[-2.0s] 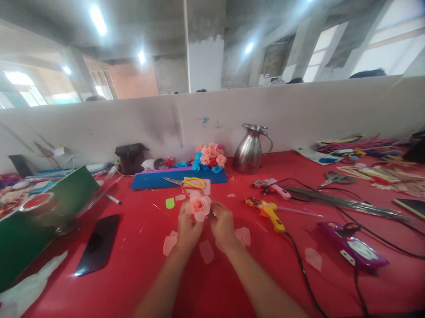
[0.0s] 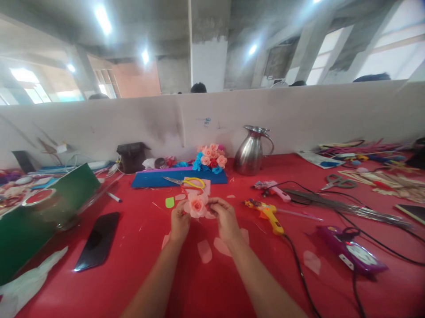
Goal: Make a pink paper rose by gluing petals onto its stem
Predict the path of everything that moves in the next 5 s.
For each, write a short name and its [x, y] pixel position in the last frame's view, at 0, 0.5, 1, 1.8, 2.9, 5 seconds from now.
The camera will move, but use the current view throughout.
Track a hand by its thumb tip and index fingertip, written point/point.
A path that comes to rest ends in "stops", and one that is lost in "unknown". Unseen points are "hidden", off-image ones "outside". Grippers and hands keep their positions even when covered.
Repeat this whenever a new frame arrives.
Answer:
pink paper rose: [197, 205] [196, 204] [207, 196] [202, 202] [212, 198] hidden
left hand: [194, 211]/[197, 204] [196, 211]/[199, 203] [202, 210]/[203, 208] [200, 212]/[201, 213] [194, 209]/[196, 199] [200, 215]/[209, 206]
right hand: [211, 206]/[207, 203] [203, 210]/[198, 211] [202, 205]/[201, 205] [203, 208]/[200, 208] [213, 202]/[211, 202] unknown

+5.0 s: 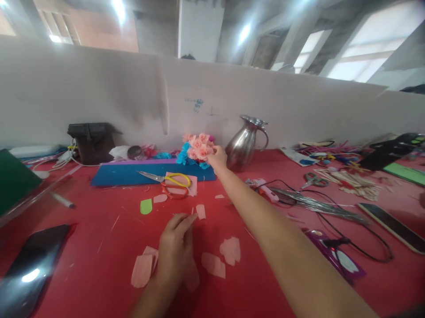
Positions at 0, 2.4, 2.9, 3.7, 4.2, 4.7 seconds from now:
small pink paper petal: [201, 211] [201, 211] [201, 211] [197, 219] [193, 224] [193, 218]

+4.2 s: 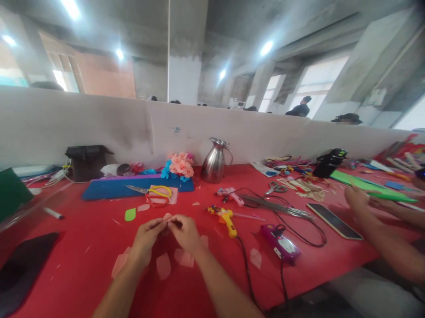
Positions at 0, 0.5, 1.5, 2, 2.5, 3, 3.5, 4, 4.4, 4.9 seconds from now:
yellow and red scissors: [152, 192] [152, 192] [152, 192] [152, 192] [152, 192] [148, 186] [176, 209] [173, 251] [169, 253] [169, 251]
small pink paper petal: [167, 218] [168, 214] [166, 212] [168, 213] [151, 211] [147, 207] [144, 209] [148, 210] stops
left hand: [170, 221]/[170, 221] [167, 219]/[167, 217] [162, 215]/[161, 217] [167, 217]/[167, 215] [153, 210]/[153, 212] [148, 208]/[147, 212] [144, 208]/[142, 213] [148, 211]/[147, 212] stops
right hand: [170, 223]/[165, 224] [171, 217]/[168, 219] [172, 217]/[175, 217] [172, 216]/[172, 216] [165, 204]/[159, 203] [157, 191]/[150, 182] [174, 216]/[168, 220] [182, 242]/[168, 265] [177, 246]/[162, 273] [181, 240]/[167, 258]

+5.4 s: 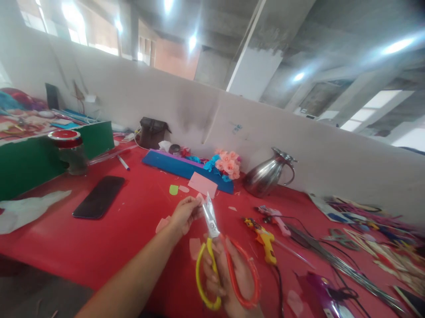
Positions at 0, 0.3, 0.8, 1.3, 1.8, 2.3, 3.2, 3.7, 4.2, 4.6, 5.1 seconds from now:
yellow and red scissors: [216, 239] [216, 238] [217, 239] [208, 199] [203, 177] [209, 182] stops
small pink paper petal: [200, 199] [201, 197] [201, 197] [193, 196] [193, 195] [204, 207] [208, 210] stops
left hand: [202, 198]/[197, 203] [203, 197]/[197, 203] [204, 198]/[198, 204] [196, 193]/[190, 200] [196, 194]/[191, 197] [208, 208]/[202, 209] [208, 208]/[204, 208] [208, 210]/[203, 212] [209, 213]/[206, 215] [205, 215]/[206, 219] [205, 214]/[208, 216]
right hand: [226, 238]/[215, 251] [225, 237]/[211, 246] [215, 241]/[204, 236] unknown

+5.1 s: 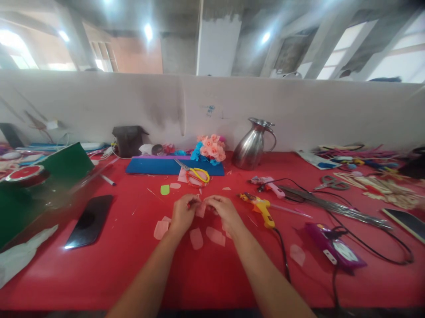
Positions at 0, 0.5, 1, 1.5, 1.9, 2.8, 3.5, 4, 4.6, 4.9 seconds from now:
yellow glue gun: [262, 208] [262, 208] [262, 208] [262, 208] [262, 208] [262, 208] [262, 208] [262, 208] [255, 198] [231, 199]
left hand: [197, 203]/[201, 204] [197, 204]/[201, 206] [199, 206]/[201, 205] [199, 207]/[201, 208] [204, 204]/[202, 200] [196, 199]/[194, 200] [197, 200]/[196, 201] [198, 199]/[197, 201] [193, 205]/[196, 201] [191, 202]/[194, 199]

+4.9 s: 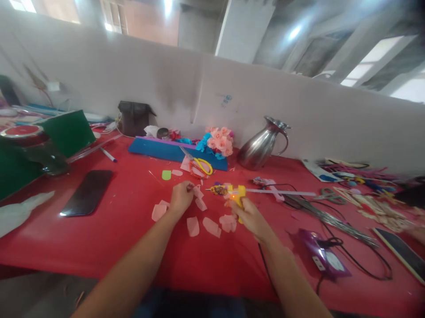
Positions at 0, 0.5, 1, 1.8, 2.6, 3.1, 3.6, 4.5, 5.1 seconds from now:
yellow glue gun: [236, 194] [225, 192] [222, 192] [223, 190] [254, 196] [258, 201] stops
small pink paper petal: [198, 192] [197, 190] [199, 190] [199, 189] [196, 181] [192, 178] [195, 180] [210, 182] [210, 185]
thin wooden toothpick: [153, 174] [153, 174] [153, 174] [153, 174] hidden hidden hidden hidden [190, 171]
left hand: [193, 191]/[196, 188] [192, 189]/[195, 186] [193, 190]/[198, 188] [195, 192]/[199, 191] [191, 181]/[190, 173] [186, 176]/[188, 175] [190, 186]/[197, 179] [159, 177]/[163, 181] [194, 177]/[196, 174]
right hand: [231, 200]/[230, 204] [221, 199]/[220, 193] [218, 199]/[217, 192] [219, 195]/[219, 190] [247, 198]/[251, 207] [212, 179]/[210, 179] [195, 184]/[191, 180] [216, 181]/[214, 180] [216, 183]/[213, 183]

